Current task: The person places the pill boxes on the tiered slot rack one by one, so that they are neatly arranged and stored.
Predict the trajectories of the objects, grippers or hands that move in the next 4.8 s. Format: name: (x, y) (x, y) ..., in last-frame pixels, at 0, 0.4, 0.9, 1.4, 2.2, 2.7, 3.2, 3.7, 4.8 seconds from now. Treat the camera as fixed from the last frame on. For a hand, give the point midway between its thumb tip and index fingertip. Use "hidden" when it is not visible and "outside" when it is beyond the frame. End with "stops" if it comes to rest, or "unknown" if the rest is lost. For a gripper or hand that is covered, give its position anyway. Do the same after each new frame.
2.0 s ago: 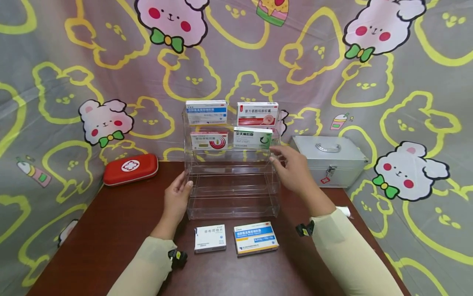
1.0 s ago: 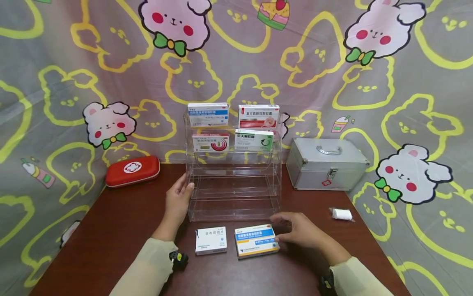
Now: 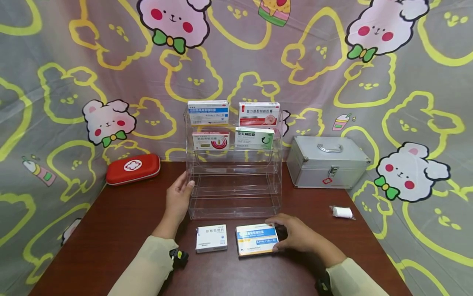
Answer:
blue, white and yellow pill box: (257, 239) (261, 238) (264, 231) (248, 191) (226, 154) (216, 158) (212, 161) stops
right hand: (268, 236) (274, 232) (279, 224) (266, 187) (243, 150) (231, 153) (227, 155) (227, 155) (231, 222)

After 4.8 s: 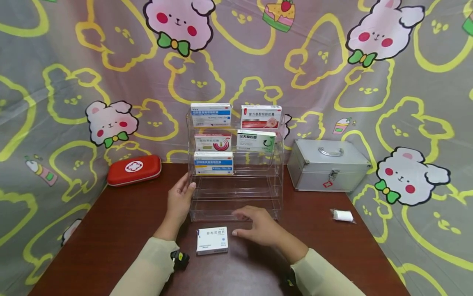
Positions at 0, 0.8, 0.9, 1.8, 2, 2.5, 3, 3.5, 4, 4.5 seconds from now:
small white pill box: (212, 240) (212, 240) (212, 240) (222, 244) (225, 242) (238, 226) (258, 173) (255, 156) (251, 161) (251, 162)
right hand: (232, 224) (222, 237) (222, 237) (232, 243) (236, 241) (250, 222) (270, 168) (266, 151) (262, 154) (262, 157)

